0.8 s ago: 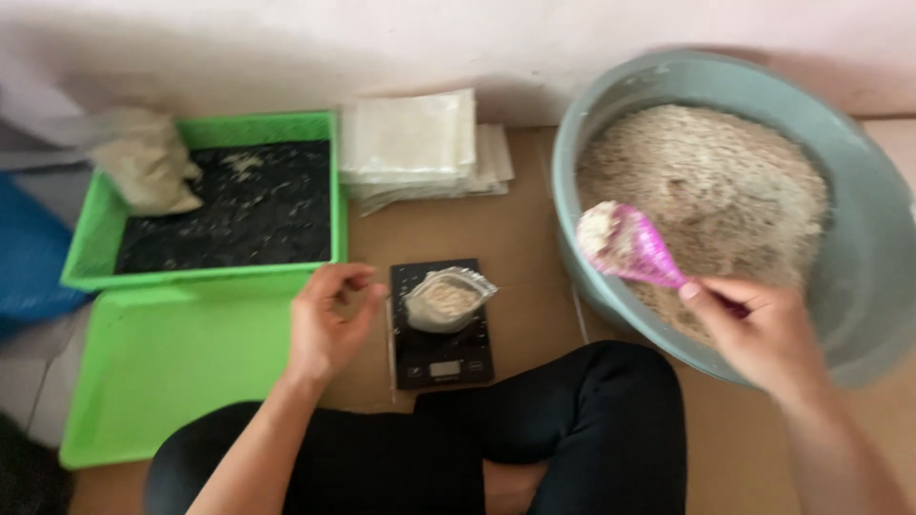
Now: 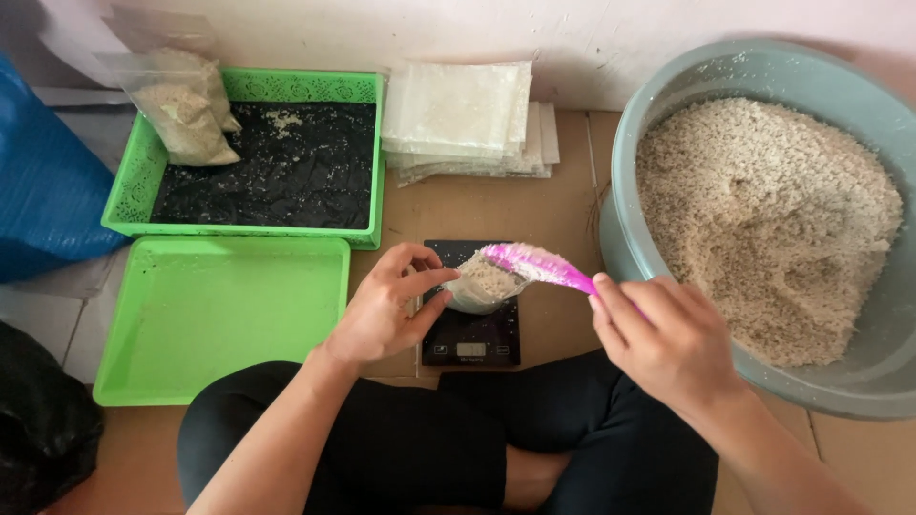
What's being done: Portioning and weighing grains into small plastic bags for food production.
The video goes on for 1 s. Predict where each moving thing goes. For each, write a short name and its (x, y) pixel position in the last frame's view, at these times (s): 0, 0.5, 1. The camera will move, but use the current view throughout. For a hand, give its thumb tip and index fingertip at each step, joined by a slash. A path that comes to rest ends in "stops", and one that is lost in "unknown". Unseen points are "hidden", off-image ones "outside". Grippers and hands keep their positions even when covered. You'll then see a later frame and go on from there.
pink plastic scoop: (541, 266) (767, 185) (865, 261)
left hand: (448, 294)/(454, 277) (435, 280)/(440, 247) (413, 269)/(412, 238)
right hand: (599, 298)/(598, 287) (796, 268)/(788, 263) (890, 305)/(879, 305)

